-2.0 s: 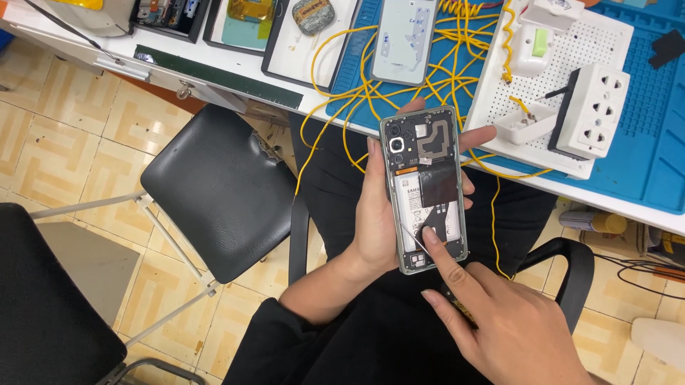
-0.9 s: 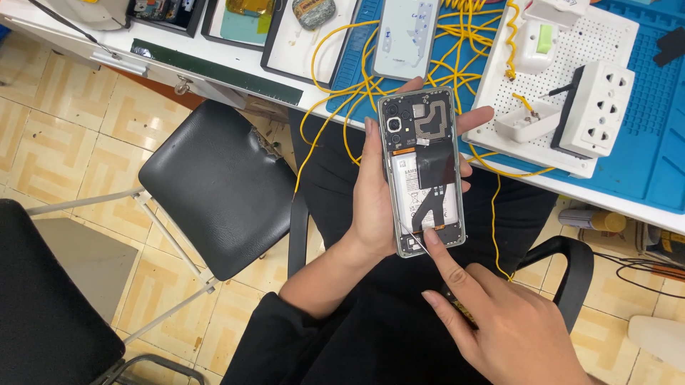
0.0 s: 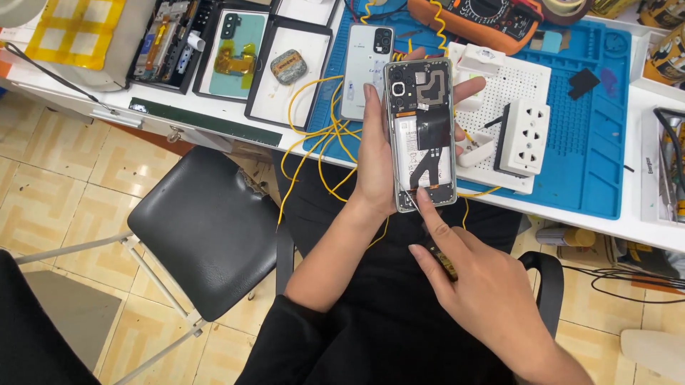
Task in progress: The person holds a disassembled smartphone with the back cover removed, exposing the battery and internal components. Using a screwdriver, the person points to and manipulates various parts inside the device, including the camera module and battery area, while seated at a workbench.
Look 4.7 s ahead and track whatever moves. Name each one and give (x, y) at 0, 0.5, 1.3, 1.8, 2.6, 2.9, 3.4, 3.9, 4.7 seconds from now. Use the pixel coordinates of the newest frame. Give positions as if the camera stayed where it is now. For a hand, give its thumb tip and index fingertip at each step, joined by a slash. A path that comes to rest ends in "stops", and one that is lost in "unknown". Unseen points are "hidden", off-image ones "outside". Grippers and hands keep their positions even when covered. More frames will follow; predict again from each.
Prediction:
disassembled smartphone with exposed battery: (421, 135) (431, 142) (418, 138) (411, 134) (409, 136) (408, 135) (406, 134) stops
black and yellow screwdriver: (431, 237) (434, 230) (431, 248) (428, 260) (425, 251) (424, 249) stops
left hand: (371, 85)/(426, 48) (376, 91)/(438, 56) (365, 88)/(422, 55) (364, 87)/(408, 52) (363, 88)/(405, 53) (363, 88)/(408, 56) (360, 87)/(403, 54) (359, 88)/(402, 53) (357, 88)/(397, 54)
right hand: (417, 253)/(420, 194) (421, 252)/(428, 191) (419, 263)/(420, 204) (416, 279)/(415, 218) (415, 272)/(415, 213) (415, 269)/(414, 210) stops

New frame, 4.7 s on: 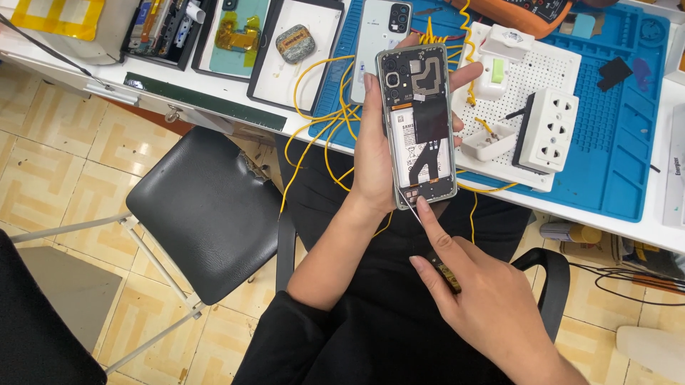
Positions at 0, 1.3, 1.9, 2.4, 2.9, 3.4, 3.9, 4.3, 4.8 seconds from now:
disassembled smartphone with exposed battery: (416, 126) (411, 123) (412, 123) (407, 124) (406, 124) (425, 148) (439, 166) stops
black and yellow screwdriver: (429, 245) (433, 260) (428, 261) (424, 247) (423, 247) (464, 267) (471, 273) (473, 275) (482, 281)
left hand: (370, 73)/(416, 36) (364, 70)/(413, 35) (363, 72)/(414, 35) (358, 79)/(402, 36) (357, 78)/(402, 36) (398, 81)/(469, 82) (426, 91)/(489, 94) stops
right hand: (417, 265)/(420, 203) (423, 279)/(422, 220) (417, 277)/(417, 219) (412, 268)/(414, 210) (411, 266)/(413, 206) (443, 284)/(425, 237) (453, 291)/(427, 238) (456, 292)/(430, 239) (464, 295)/(438, 244)

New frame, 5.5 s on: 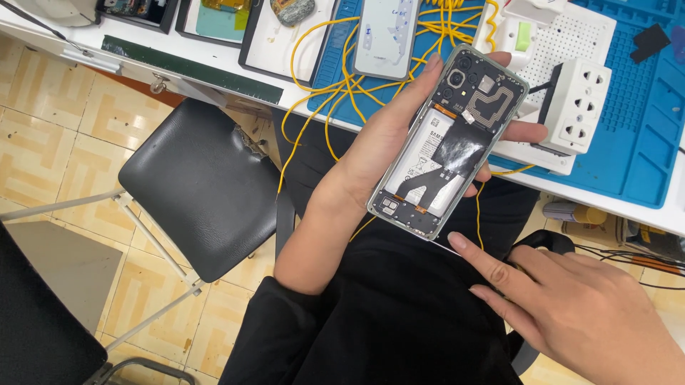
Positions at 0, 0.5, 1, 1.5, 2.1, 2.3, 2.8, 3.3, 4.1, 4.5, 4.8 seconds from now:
disassembled smartphone with exposed battery: (447, 142) (447, 141) (448, 140) (437, 132) (390, 133) (387, 132) (374, 133) (363, 151) (367, 165) (356, 154) (362, 163)
black and yellow screwdriver: (503, 274) (508, 273) (510, 274) (505, 271) (458, 268) (445, 272) (440, 271) (455, 267) (475, 255) (501, 244) (443, 223)
left hand: (437, 57)/(511, 57) (436, 56)/(508, 59) (435, 56)/(505, 50) (410, 49)/(494, 48) (319, 106)/(351, 45) (315, 107)/(344, 43) (295, 123)/(315, 54) (278, 157)/(286, 83) (278, 163)/(286, 91) (279, 140)/(298, 72) (292, 133)/(324, 73)
right hand: (484, 291)/(460, 237) (492, 291)/(466, 240) (502, 294)/(479, 237) (495, 285)/(483, 224) (446, 278)/(446, 227) (436, 283)/(433, 231) (430, 284)/(425, 230) (439, 284)/(448, 227) (458, 268)/(477, 208) (501, 243)/(476, 219) (453, 214)/(436, 211)

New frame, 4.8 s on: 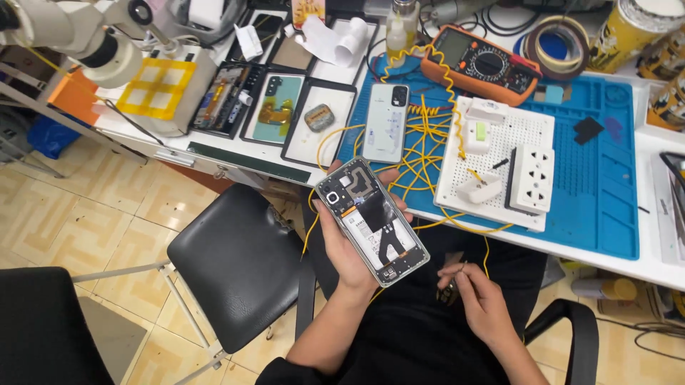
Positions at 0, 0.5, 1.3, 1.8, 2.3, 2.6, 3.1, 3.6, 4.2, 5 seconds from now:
black and yellow screwdriver: (452, 282) (449, 325) (463, 333) (455, 337) (453, 339) (454, 338) (449, 339) (445, 339) (445, 338) (462, 343)
right hand: (459, 274)/(444, 272) (450, 304)/(428, 302) (448, 289)/(432, 302) (444, 294)/(427, 304) (444, 291)/(426, 302) (441, 294)/(420, 302) (441, 295)/(426, 308) (435, 295)/(420, 309) (437, 292)/(424, 307) (477, 285)/(470, 310)

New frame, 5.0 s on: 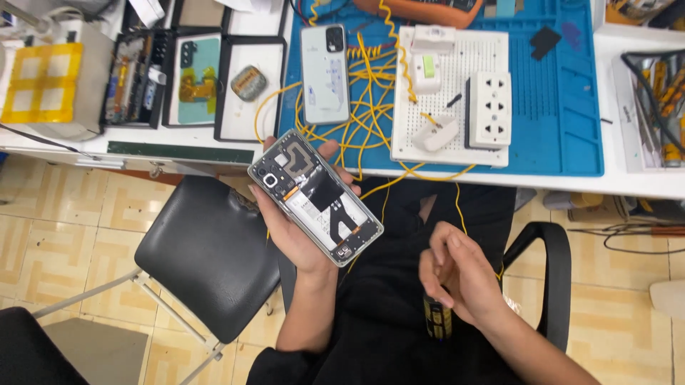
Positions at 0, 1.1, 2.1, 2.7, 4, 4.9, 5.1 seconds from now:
disassembled smartphone with exposed battery: (316, 198) (306, 212) (298, 241) (301, 237) (300, 229) (307, 233) (308, 234)
black and yellow screwdriver: (438, 296) (655, 311) (436, 301) (439, 299) (442, 293) (439, 288) (437, 288)
left hand: (256, 186)/(274, 138) (231, 210)/(249, 150) (221, 267)/(230, 194) (228, 262)/(238, 192) (225, 247)/(241, 179) (236, 246)/(255, 179) (236, 247)/(260, 180)
right hand: (446, 236)/(443, 261) outside (415, 328)/(402, 241) (418, 319)/(404, 238) (422, 314)/(405, 236) (418, 309)/(398, 230) (417, 308)/(396, 228)

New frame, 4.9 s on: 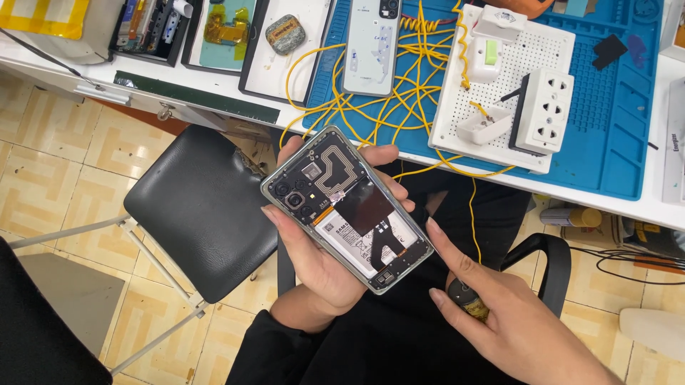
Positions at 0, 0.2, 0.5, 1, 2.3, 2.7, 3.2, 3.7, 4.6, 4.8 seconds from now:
disassembled smartphone with exposed battery: (347, 210) (349, 212) (356, 213) (366, 217) (380, 222) (384, 222) (389, 225) (389, 224) (369, 213) (374, 213)
black and yellow screwdriver: (459, 288) (459, 287) (459, 284) (462, 283) (465, 280) (467, 280) (473, 279) (472, 278) (452, 273) (462, 271)
left hand: (269, 211)/(299, 141) (270, 212)/(306, 143) (279, 212)/(315, 143) (290, 216)/(330, 150) (306, 217)/(350, 158) (313, 217)/(355, 159) (317, 215)/(368, 162) (318, 215)/(367, 160) (304, 185)/(346, 138) (308, 182)/(351, 134)
right hand: (433, 304)/(425, 221) (433, 303)/(426, 219) (433, 301)/(427, 218) (435, 299)/(431, 218) (436, 295)/(435, 212) (437, 293)/(437, 210) (441, 295)/(443, 211) (441, 295)/(442, 212) (459, 245)/(440, 254) (468, 232)/(449, 227)

